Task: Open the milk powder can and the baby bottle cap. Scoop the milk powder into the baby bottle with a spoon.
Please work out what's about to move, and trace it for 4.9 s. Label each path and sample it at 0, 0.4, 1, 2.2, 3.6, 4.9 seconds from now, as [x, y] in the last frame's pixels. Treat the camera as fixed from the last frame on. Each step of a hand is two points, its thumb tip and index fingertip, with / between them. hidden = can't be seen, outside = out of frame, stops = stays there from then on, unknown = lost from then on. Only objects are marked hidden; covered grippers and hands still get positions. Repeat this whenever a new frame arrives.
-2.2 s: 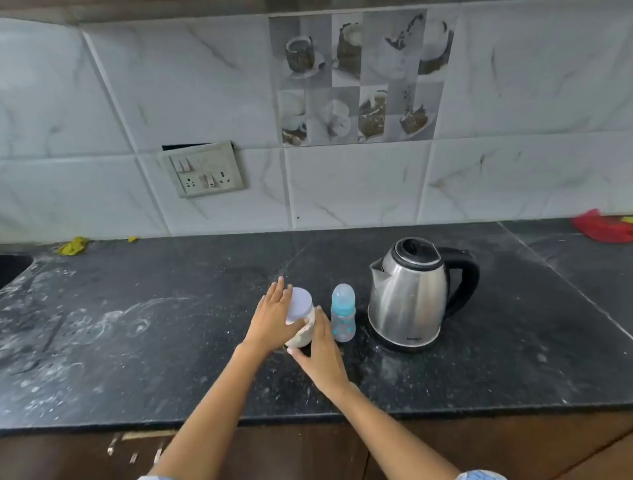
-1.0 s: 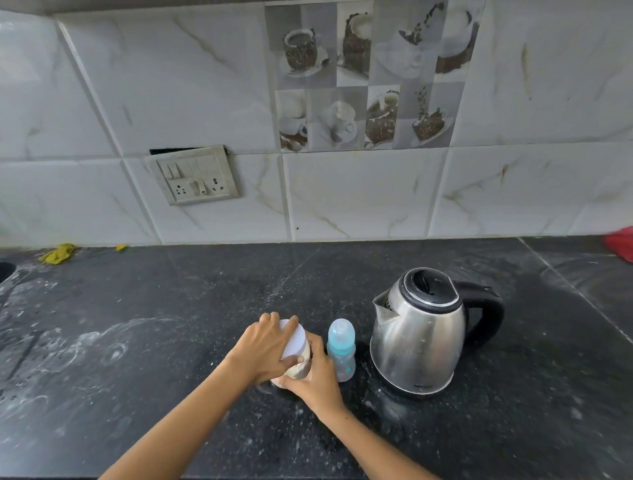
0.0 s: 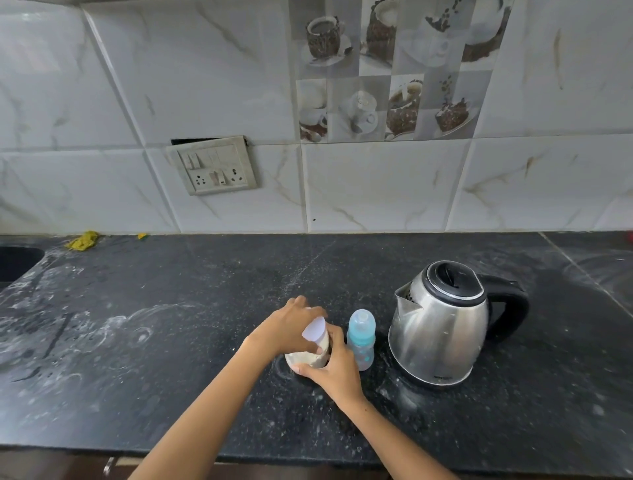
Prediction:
clear jar of milk powder: [307, 356] [309, 342] [303, 341] [303, 341] [303, 341] [318, 348]
round lilac lid: [311, 329] [283, 341] [293, 413] stops
clear printed baby bottle: [363, 355] [363, 355] [363, 355] [361, 352] [348, 355] [348, 355]
blue bottle cap with clear dome: [362, 327] [362, 327] [362, 327] [360, 327] [359, 417] [359, 417]
left hand: [319, 348]/[325, 312] [312, 352]/[276, 321] [312, 411]/[298, 384] [359, 344]/[367, 309] [323, 355]/[281, 318] [341, 370]/[316, 321]
right hand: [294, 367]/[320, 329] [293, 372]/[328, 325] [358, 384]/[367, 366] [345, 356]/[361, 336] [347, 329]/[343, 318] [344, 348]/[333, 351]

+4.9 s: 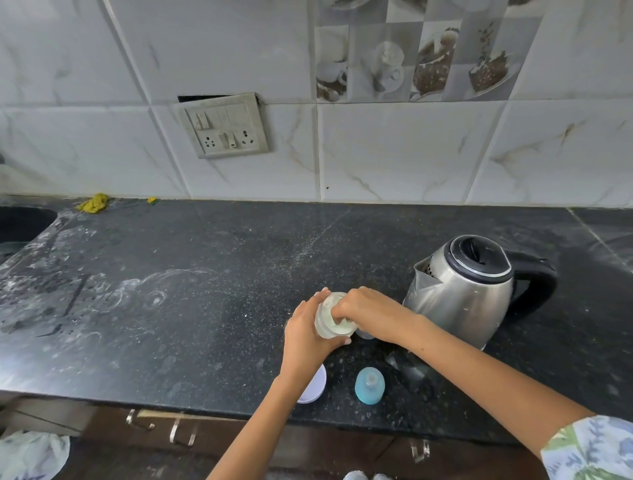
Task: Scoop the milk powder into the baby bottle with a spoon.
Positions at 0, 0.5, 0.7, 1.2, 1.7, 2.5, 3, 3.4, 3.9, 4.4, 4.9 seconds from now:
clear printed baby bottle: [364, 335] [364, 335] [364, 335] [364, 335] [364, 335] [364, 335] [383, 319] [387, 324] stops
small mint measuring scoop: hidden [350, 320] [350, 324] [348, 314] [343, 304] [396, 306] [398, 307] [401, 318] [396, 309] stops
left hand: [354, 341]/[330, 293] [352, 343]/[327, 293] [353, 342]/[328, 293] [351, 341]/[327, 292] [342, 330]/[320, 288] [387, 333]/[360, 293] [385, 330]/[377, 300] [386, 334]/[378, 298] [394, 334]/[384, 301] stops
right hand: [358, 320]/[347, 323] [355, 320]/[345, 314] [359, 320]/[348, 315] [366, 315]/[357, 309] [361, 307]/[362, 297] [417, 320]/[421, 312] [418, 321]/[421, 311] [419, 322]/[411, 317] [424, 326]/[406, 313] [422, 305]/[413, 295] [429, 327]/[412, 310]

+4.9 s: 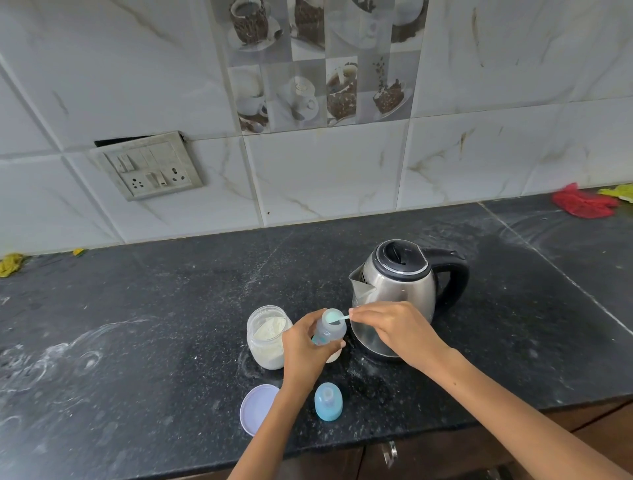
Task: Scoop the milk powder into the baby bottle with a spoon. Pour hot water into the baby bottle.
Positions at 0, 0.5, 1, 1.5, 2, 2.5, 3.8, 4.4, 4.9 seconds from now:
clear printed baby bottle: [328, 335] [326, 335] [325, 335] [326, 336] [327, 340] [328, 340] [323, 355] [325, 346] [332, 337]
small mint measuring scoop: [342, 318] [340, 321] [340, 320] [342, 318] [346, 330] [344, 330] [280, 322] [274, 333] [274, 333]
left hand: [344, 343]/[329, 311] [343, 345]/[329, 315] [341, 345]/[327, 313] [342, 348]/[329, 315] [341, 352]/[333, 320] [346, 352]/[329, 321] [294, 368]/[285, 353] [340, 350]/[305, 319] [348, 338]/[322, 318]
right hand: [371, 330]/[352, 318] [363, 326]/[344, 319] [363, 321]/[352, 319] [370, 322]/[358, 320] [359, 322]/[353, 318] [366, 334]/[361, 331] [283, 317]/[289, 313] [433, 294]/[431, 289] [436, 277]/[429, 253]

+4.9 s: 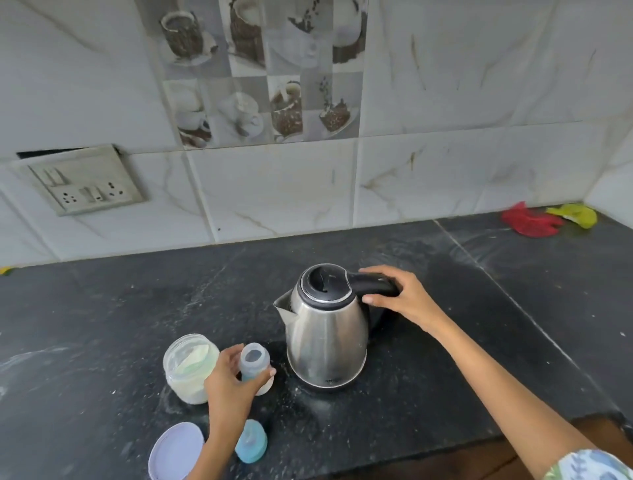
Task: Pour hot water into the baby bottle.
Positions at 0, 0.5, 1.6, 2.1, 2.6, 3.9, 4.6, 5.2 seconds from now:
clear printed baby bottle: [256, 369] [260, 354] [252, 352] stops
left hand: [275, 369]/[249, 348] [278, 362]/[259, 333] [272, 361]/[253, 332] [268, 355]/[249, 327] [269, 355]/[249, 326] [267, 357]/[249, 329] [267, 358]/[249, 331] [271, 353]/[249, 331]
right hand: [365, 303]/[361, 277] [349, 308]/[349, 276] [327, 305]/[324, 272] [319, 303]/[316, 272] [320, 302]/[315, 272] [312, 302]/[309, 273] [309, 301]/[307, 274] [316, 302]/[312, 274]

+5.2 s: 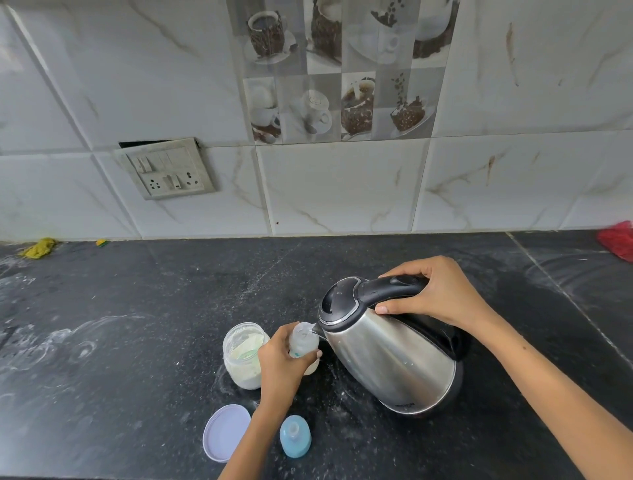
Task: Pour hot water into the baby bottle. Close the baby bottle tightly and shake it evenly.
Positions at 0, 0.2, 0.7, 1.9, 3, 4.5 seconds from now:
clear printed baby bottle: [304, 346] [308, 346] [318, 344] [240, 411] [276, 410] [275, 408]
blue bottle cap with clear dome: [295, 435] [295, 435] [295, 435] [293, 435] [290, 370] [300, 373]
steel electric kettle with black handle: [385, 346] [390, 348] [412, 341] [336, 361] stops
left hand: [322, 354]/[302, 328] [326, 354]/[307, 326] [333, 350]/[316, 323] [259, 420]/[245, 384] [301, 413]/[292, 373] [305, 421]/[291, 374]
right hand: [378, 312]/[376, 282] [390, 312]/[388, 282] [428, 316]/[432, 286] [276, 462]/[288, 408] [276, 395]/[274, 350] [283, 414]/[275, 364]

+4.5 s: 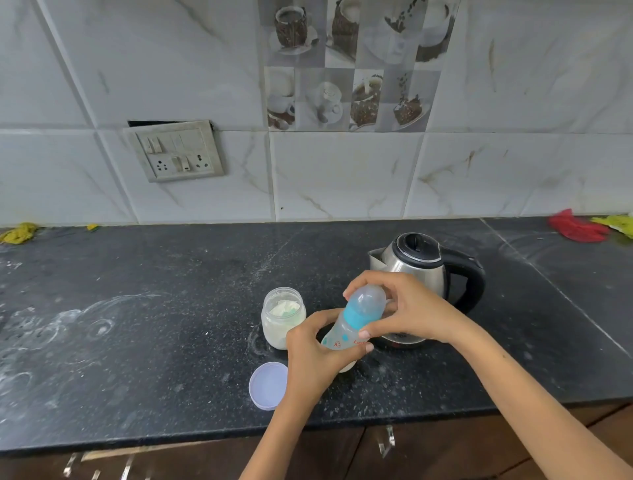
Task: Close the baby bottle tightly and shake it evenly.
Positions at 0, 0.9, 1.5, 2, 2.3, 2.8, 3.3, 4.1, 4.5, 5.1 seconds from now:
clear printed baby bottle: [342, 338] [343, 336] [345, 336] [346, 336] [352, 343] [340, 336] [352, 321] [374, 333] [382, 321] [370, 318]
blue bottle cap with clear dome: [365, 306] [366, 301] [371, 307] [376, 311] [381, 326] [364, 307] [347, 267] [402, 286] [421, 293] [413, 295]
left hand: [372, 344]/[352, 311] [370, 340]/[353, 309] [375, 346]/[359, 309] [374, 346]/[358, 311] [376, 351]/[363, 318] [370, 339]/[355, 312] [355, 298]/[352, 282] [345, 382]/[344, 351] [346, 392]/[341, 370] [347, 388]/[342, 369]
right hand: [358, 336]/[347, 298] [362, 330]/[349, 297] [349, 326]/[361, 308] [365, 332]/[357, 302] [357, 329]/[366, 316] [359, 333]/[361, 303] [347, 321]/[358, 291] [387, 324]/[412, 264] [390, 318]/[411, 277] [374, 326]/[391, 286]

